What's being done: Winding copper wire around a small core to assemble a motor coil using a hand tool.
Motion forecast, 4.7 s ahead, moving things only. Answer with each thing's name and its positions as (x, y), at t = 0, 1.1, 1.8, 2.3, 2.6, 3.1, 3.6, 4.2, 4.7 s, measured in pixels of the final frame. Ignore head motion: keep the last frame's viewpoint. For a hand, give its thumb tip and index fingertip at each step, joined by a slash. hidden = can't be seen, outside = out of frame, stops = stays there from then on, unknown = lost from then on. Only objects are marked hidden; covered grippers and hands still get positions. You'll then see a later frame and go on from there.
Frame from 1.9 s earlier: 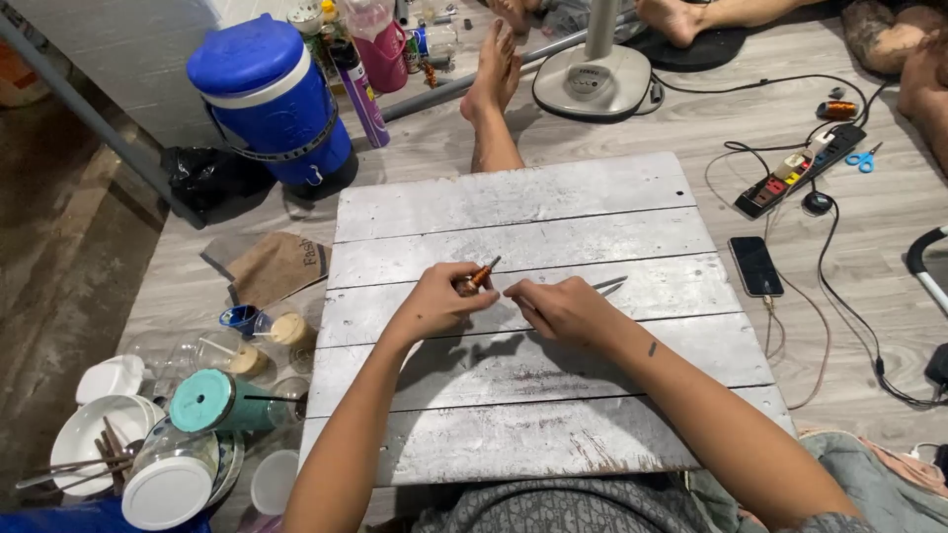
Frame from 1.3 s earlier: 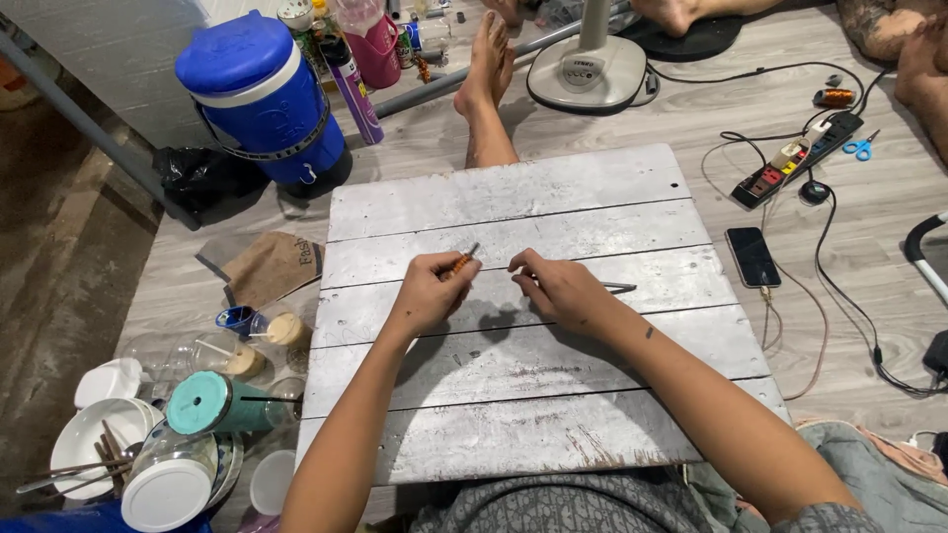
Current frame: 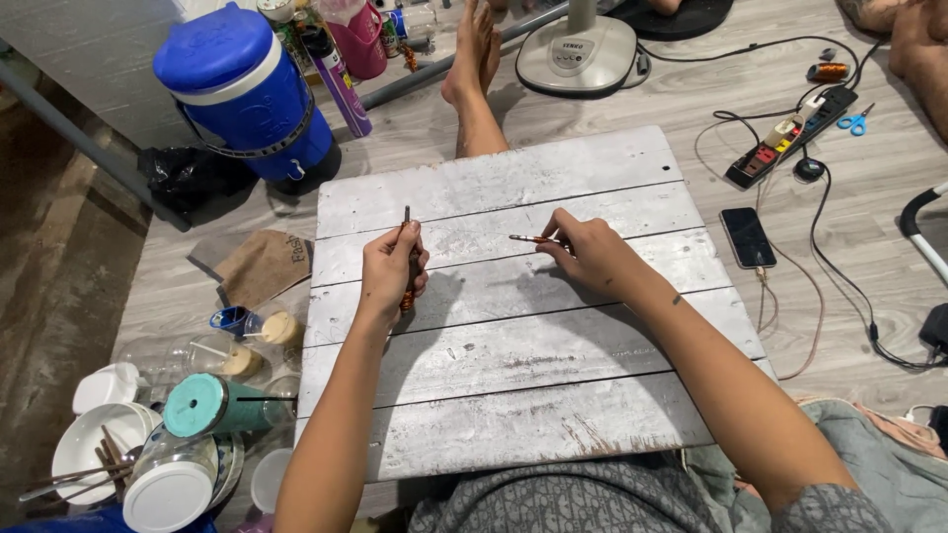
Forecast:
winding tool with copper wire spool: (409, 269) (403, 268) (398, 266) (362, 256) (345, 256) (353, 257) (421, 254) (473, 284) (472, 297)
thin metal rod with small copper coil: (564, 244) (547, 256) (557, 235) (581, 227) (600, 216) (606, 223) (604, 234) (621, 249) (621, 249)
left hand: (415, 219)/(419, 252) (406, 218)/(414, 248) (397, 216)/(408, 245) (344, 206)/(363, 230) (318, 204)/(339, 226) (337, 207)/(352, 234) (447, 242)/(442, 259) (501, 283)/(475, 289) (503, 300)/(480, 309)
right hand: (543, 247)/(548, 236) (534, 254)/(534, 256) (545, 234)/(545, 229) (564, 230)/(573, 218) (585, 217)/(594, 211) (596, 221)/(602, 222) (593, 229)/(597, 225) (502, 293)/(492, 274) (509, 285)/(509, 286)

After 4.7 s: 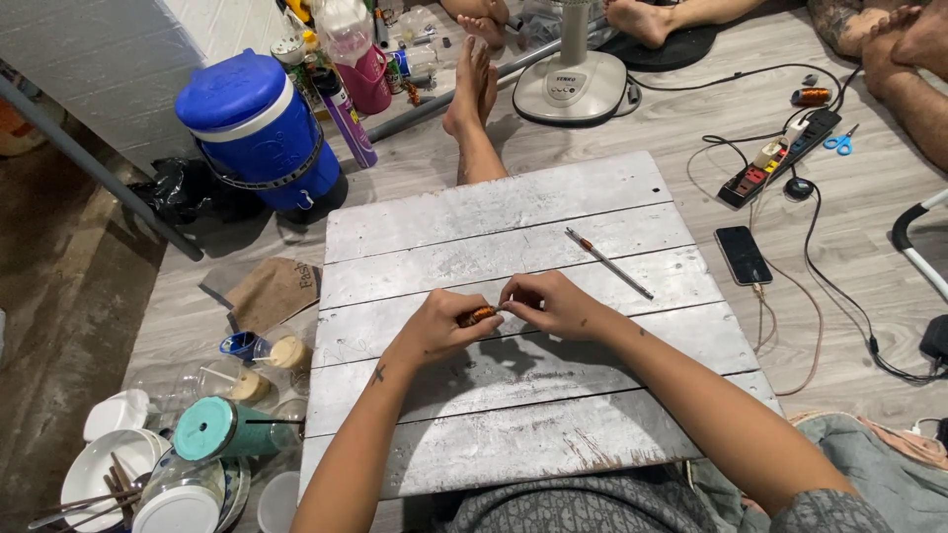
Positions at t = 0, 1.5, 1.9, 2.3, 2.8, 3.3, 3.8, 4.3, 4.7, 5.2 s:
winding tool with copper wire spool: (472, 315) (462, 304) (478, 330) (467, 310) (450, 290) (468, 328) (467, 301) (459, 305) (469, 333) (451, 303)
left hand: (502, 317)/(480, 326) (483, 306)/(469, 321) (495, 340)/(475, 345) (483, 318)/(474, 320) (475, 282)/(471, 307) (491, 331)/(484, 351) (482, 313)/(482, 310) (485, 303)/(483, 320) (493, 346)/(491, 353) (477, 304)/(477, 314)
right hand: (507, 303)/(507, 304) (505, 310)/(499, 308) (496, 311)/(502, 309) (495, 318)/(495, 314) (497, 309)/(496, 301) (502, 307)/(501, 310) (492, 304)/(495, 303) (496, 304)/(500, 309) (497, 316)/(498, 314) (495, 313)/(490, 314)

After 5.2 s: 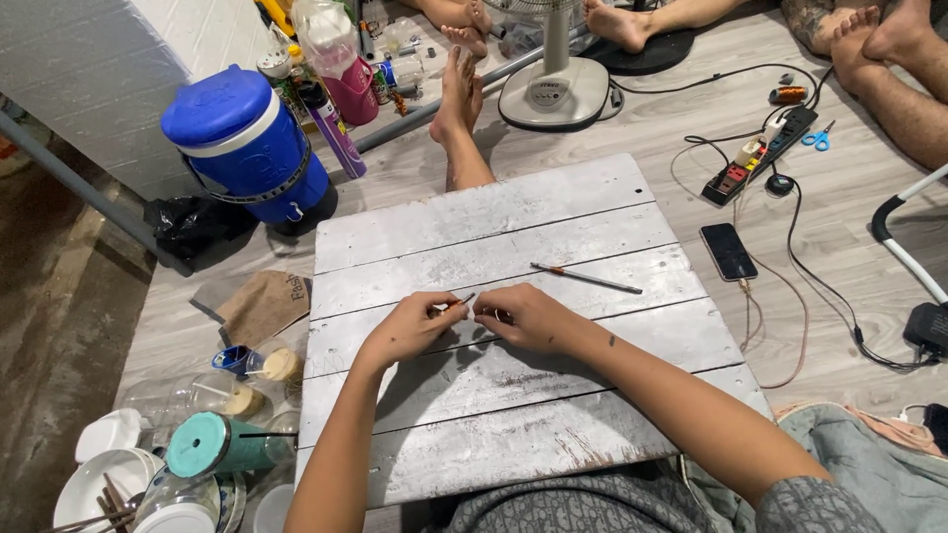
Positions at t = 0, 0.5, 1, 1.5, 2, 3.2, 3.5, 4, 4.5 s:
winding tool with copper wire spool: (440, 309) (462, 337) (458, 307) (461, 324) (471, 313) (452, 312) (479, 331) (448, 307) (404, 280)
thin metal rod with small copper coil: (587, 278) (587, 278) (587, 278) (587, 278) (587, 278) (587, 278) (587, 278) (587, 278) (509, 293)
left hand: (465, 310)/(466, 320) (486, 350)/(470, 367) (478, 325)/(464, 316) (481, 326)/(469, 330) (479, 321)/(465, 314) (474, 311)/(461, 319) (502, 344)/(478, 344) (469, 317)/(465, 310) (419, 265)/(427, 281)
right hand: (482, 317)/(478, 319) (491, 324)/(493, 324) (488, 319)/(488, 319) (491, 315)/(488, 318) (487, 319)/(495, 318) (496, 304)/(495, 303) (492, 316)/(486, 307) (491, 322)/(487, 314) (507, 292)/(502, 288)

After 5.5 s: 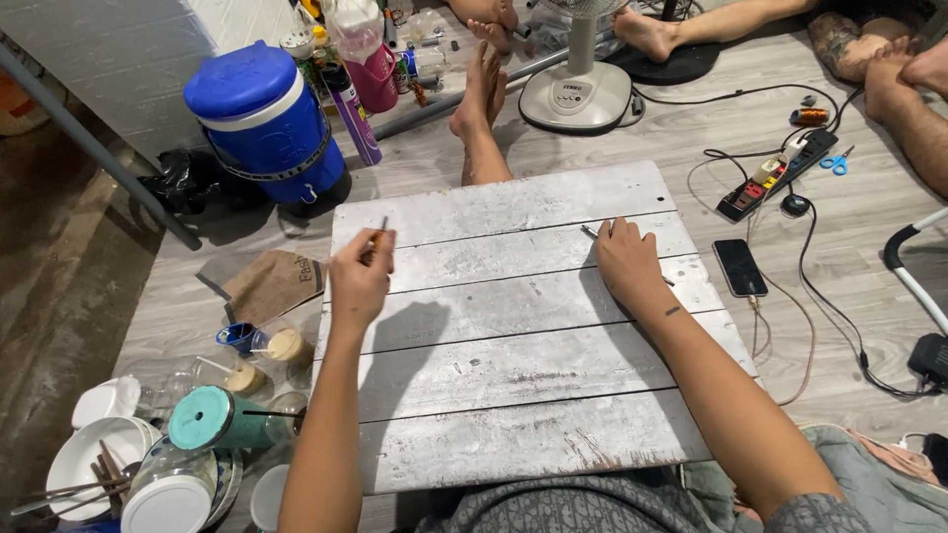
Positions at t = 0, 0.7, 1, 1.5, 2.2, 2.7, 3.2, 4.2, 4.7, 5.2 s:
winding tool with copper wire spool: (370, 249) (475, 293) (476, 299) (491, 318) (478, 302) (485, 322) (471, 305) (466, 294) (485, 317) (489, 320)
left hand: (391, 232)/(395, 248) (497, 297)/(479, 282) (502, 301)/(481, 286) (499, 331)/(486, 319) (496, 321)/(480, 282) (510, 340)/(486, 283) (486, 324)/(467, 269) (480, 313)/(458, 270) (498, 329)/(478, 314) (510, 342)/(493, 316)
right hand: (612, 247)/(609, 223) (509, 302)/(503, 278) (511, 300)/(509, 301) (508, 298)/(512, 295) (508, 308)/(509, 305) (497, 306)/(502, 309) (499, 310)/(496, 310) (499, 314)/(500, 313) (509, 311)/(506, 311) (506, 315)/(509, 313)

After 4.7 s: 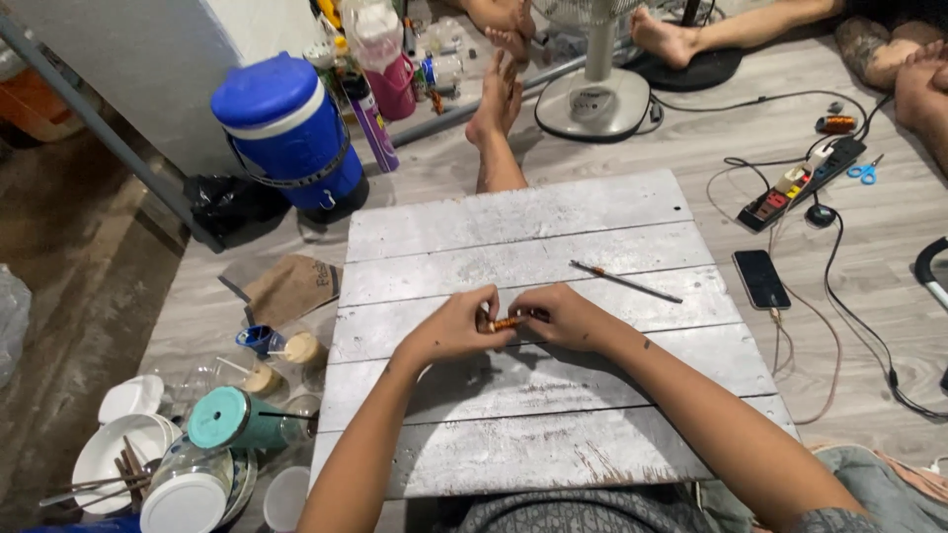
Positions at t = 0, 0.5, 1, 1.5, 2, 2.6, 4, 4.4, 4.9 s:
winding tool with copper wire spool: (498, 324) (501, 327) (479, 291) (432, 268) (353, 271) (398, 257) (474, 313) (488, 320) (482, 311)
thin metal rod with small copper coil: (627, 283) (627, 283) (627, 283) (581, 285) (607, 264) (617, 285) (581, 304) stops
left hand: (510, 336)/(491, 321) (522, 349)/(506, 323) (499, 297)/(494, 306) (451, 255)/(451, 281) (354, 232)/(361, 251) (421, 254)/(419, 271) (493, 318)/(488, 331) (501, 328)/(491, 344) (501, 327)/(488, 332)
right hand: (521, 319)/(519, 319) (518, 323)/(521, 320) (527, 312)/(521, 297) (561, 285)/(551, 276) (594, 263)/(582, 255) (605, 261)/(611, 258) (564, 312)/(548, 289) (525, 329)/(533, 314) (510, 323)/(516, 324)

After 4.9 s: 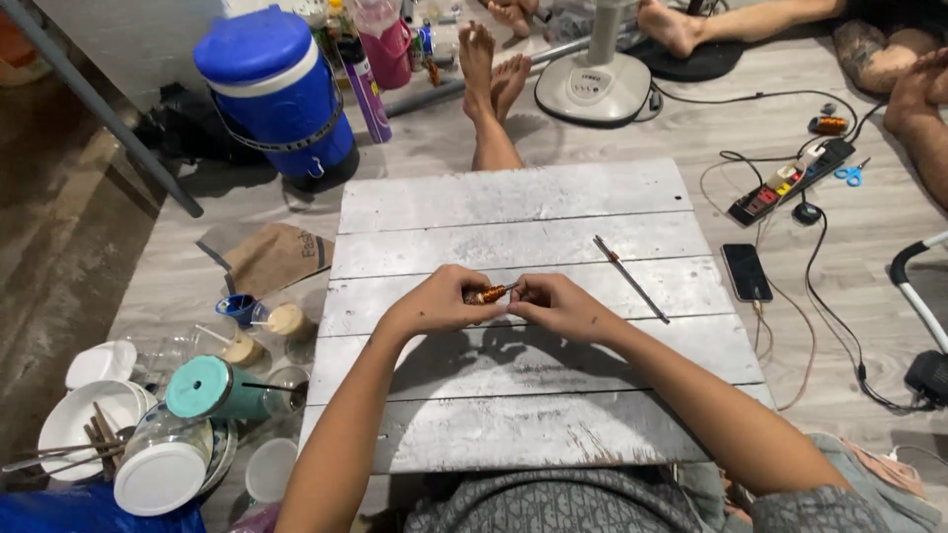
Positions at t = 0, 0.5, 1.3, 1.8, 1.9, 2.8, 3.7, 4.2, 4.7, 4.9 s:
winding tool with copper wire spool: (483, 295) (489, 312) (493, 298) (492, 296) (486, 290) (491, 295) (403, 266) (365, 253) (431, 254) (471, 280)
thin metal rod with small copper coil: (631, 280) (631, 280) (631, 280) (631, 280) (631, 280) (631, 280) (615, 258) (660, 223) (636, 250) (631, 251)
left hand: (501, 312)/(487, 316) (504, 337)/(498, 326) (502, 308)/(493, 319) (507, 314)/(499, 305) (505, 303)/(494, 310) (508, 318)/(491, 318) (407, 219)/(411, 246) (359, 200)/(369, 228) (456, 248)/(448, 262) (489, 282)/(475, 278)
right hand: (510, 308)/(516, 310) (506, 315)/(503, 309) (518, 305)/(516, 311) (513, 305)/(513, 305) (520, 307)/(511, 302) (521, 309)/(521, 311) (568, 259)/(561, 254) (623, 220)/(622, 216) (617, 258)/(615, 239) (612, 261)/(612, 238)

